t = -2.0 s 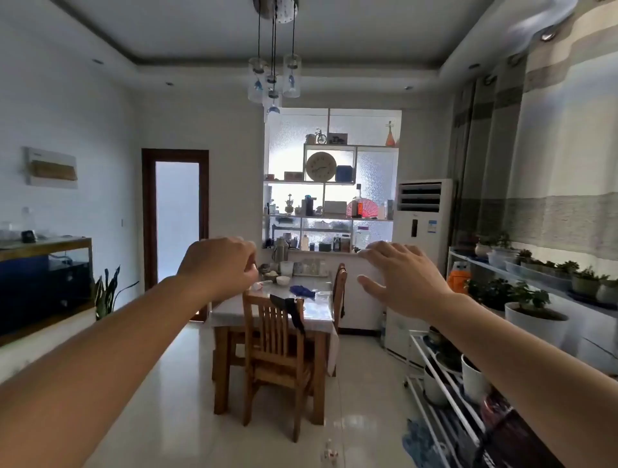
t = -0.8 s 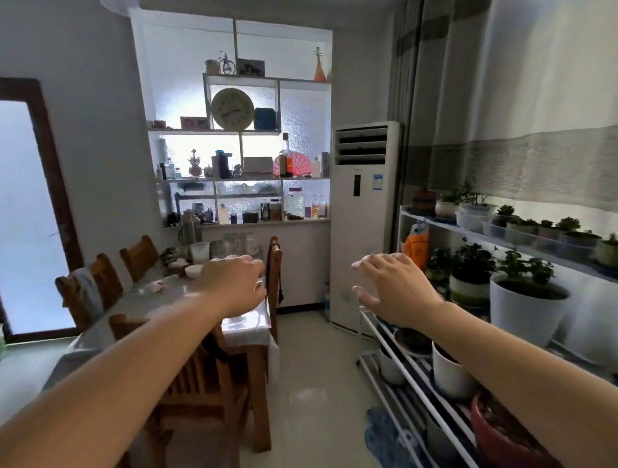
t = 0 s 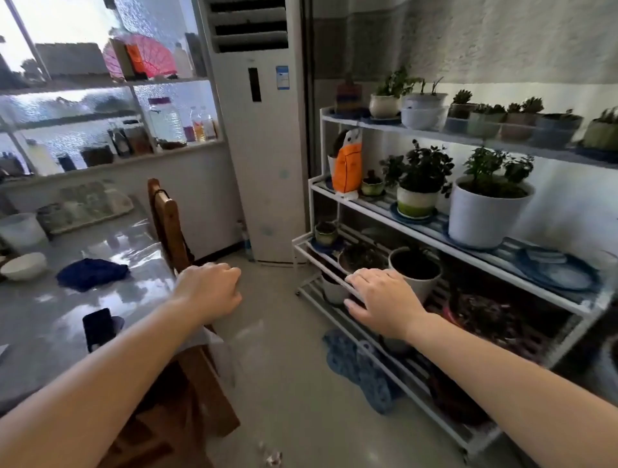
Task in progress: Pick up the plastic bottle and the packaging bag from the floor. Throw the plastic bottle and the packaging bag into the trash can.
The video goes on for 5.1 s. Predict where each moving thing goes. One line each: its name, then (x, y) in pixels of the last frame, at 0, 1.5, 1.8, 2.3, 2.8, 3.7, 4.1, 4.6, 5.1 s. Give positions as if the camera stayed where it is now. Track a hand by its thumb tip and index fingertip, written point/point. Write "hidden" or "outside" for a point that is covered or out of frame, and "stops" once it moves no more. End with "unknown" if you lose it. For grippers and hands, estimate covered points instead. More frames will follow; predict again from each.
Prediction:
crumpled clear plastic bottle with red and white label: (271, 456) (271, 456) (271, 456) (280, 467) (280, 453) (247, 328) (125, 300) outside hidden
clear packaging bag with orange edges: hidden outside outside outside (321, 461) (298, 325) (209, 269) outside hidden
left hand: (242, 281)/(237, 276) outside outside (283, 467)/outside (280, 458)/(276, 455) (247, 333)/(239, 326) (124, 304)/(107, 298) outside unknown
right hand: (344, 299)/(345, 278) outside/(338, 464) outside outside (328, 457)/(329, 457) (308, 318)/(310, 318) (224, 263)/(228, 261) outside unknown

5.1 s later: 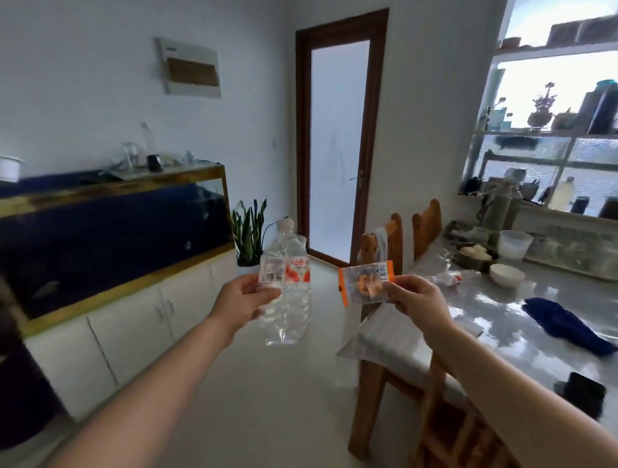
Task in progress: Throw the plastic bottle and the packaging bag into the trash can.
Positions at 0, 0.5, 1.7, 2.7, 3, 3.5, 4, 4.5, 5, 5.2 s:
crumpled clear plastic bottle with red and white label: (285, 285) (281, 233) (286, 181) (302, 173) (298, 168) (292, 174) (286, 185) (282, 213) (287, 236) (291, 239)
clear packaging bag with orange edges: (367, 284) (328, 225) (308, 174) (323, 162) (316, 157) (308, 163) (304, 171) (299, 197) (299, 219) (301, 222)
left hand: (280, 291)/(275, 279) (281, 230)/(275, 225) (284, 176)/(282, 173) (302, 167)/(300, 166) (298, 161)/(297, 160) (293, 166)/(292, 165) (289, 174)/(287, 174) (284, 199)/(283, 200) (287, 222)/(286, 221) (290, 224)/(289, 224)
right hand: (385, 284)/(385, 283) (338, 224)/(339, 225) (314, 175)/(316, 177) (327, 162)/(327, 163) (320, 158)/(320, 159) (312, 164)/(312, 165) (307, 171)/(307, 172) (302, 199)/(302, 199) (303, 220)/(303, 222) (305, 223)/(305, 224)

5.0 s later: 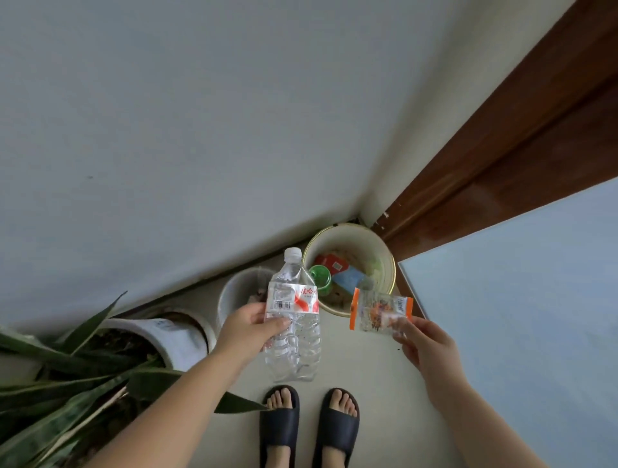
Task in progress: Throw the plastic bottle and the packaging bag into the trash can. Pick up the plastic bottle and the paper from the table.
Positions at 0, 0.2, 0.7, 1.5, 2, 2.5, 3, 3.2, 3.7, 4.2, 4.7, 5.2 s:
crumpled clear plastic bottle with red and white label: (293, 317) (313, 316) (345, 260) (345, 260) (345, 260) (345, 260) hidden hidden hidden hidden hidden hidden
clear packaging bag with orange edges: (380, 314) (384, 312) (396, 292) (262, 310) (252, 312) (252, 312) hidden hidden hidden hidden hidden hidden
left hand: (288, 322)/(286, 311) (313, 311)/(311, 305) (310, 275)/(310, 279) (214, 301)/(218, 302) (215, 274)/(219, 280) outside unknown
right hand: (399, 320)/(397, 323) (403, 319)/(400, 322) (414, 299)/(410, 302) (276, 311)/(281, 311) (300, 264)/(307, 253) outside unknown

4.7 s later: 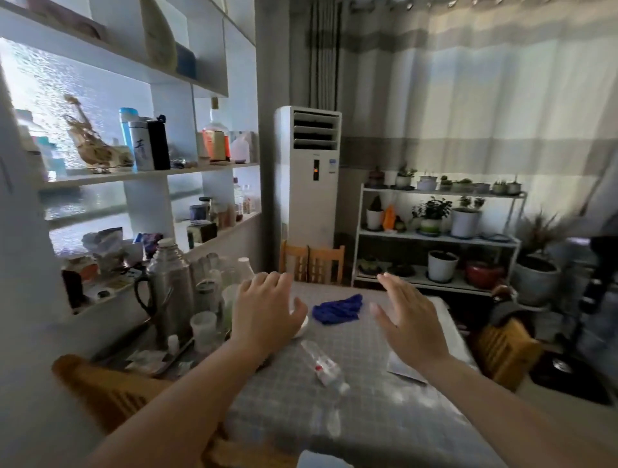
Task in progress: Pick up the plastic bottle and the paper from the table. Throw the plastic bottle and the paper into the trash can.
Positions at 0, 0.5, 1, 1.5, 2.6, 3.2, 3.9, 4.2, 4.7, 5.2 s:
clear Watsons plastic water bottle: (323, 366) (323, 366) (323, 366) (323, 366) (271, 317) outside hidden hidden hidden hidden
white printed paper sheet: (405, 367) (405, 367) (405, 367) (405, 367) (332, 314) (77, 404) hidden hidden hidden hidden
left hand: (304, 296)/(295, 281) (353, 278)/(346, 268) (328, 329)/(330, 318) (324, 366)/(341, 349) (285, 321)/(267, 310) outside unknown
right hand: (374, 303)/(380, 276) (411, 294)/(418, 276) (414, 341)/(422, 328) (407, 358)/(411, 349) (333, 309)/(332, 308) (81, 389)/(81, 383) unknown

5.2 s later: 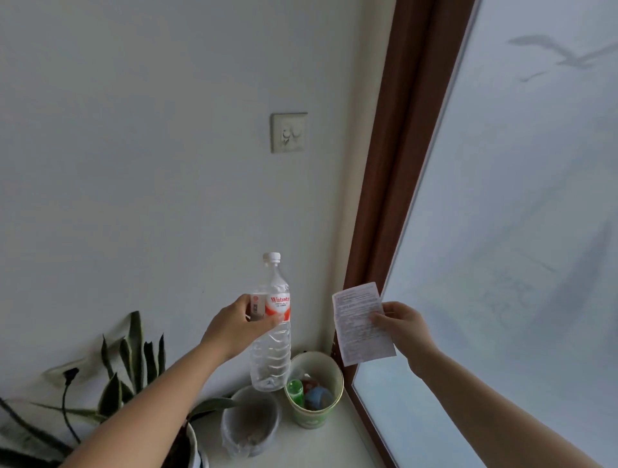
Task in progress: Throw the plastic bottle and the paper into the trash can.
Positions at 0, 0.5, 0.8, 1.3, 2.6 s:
clear Watsons plastic water bottle: (270, 323) (251, 328) (245, 354) (235, 383) (303, 370)
white printed paper sheet: (363, 323) (316, 339) (310, 365) (276, 396) (269, 366)
left hand: (284, 313)/(268, 303) (257, 319)/(245, 319) (250, 347)/(240, 350) (239, 373)/(232, 381) (311, 357)/(299, 369)
right hand: (373, 315)/(371, 312) (325, 335)/(323, 335) (319, 364)/(318, 362) (286, 401)/(284, 397) (340, 353)/(343, 345)

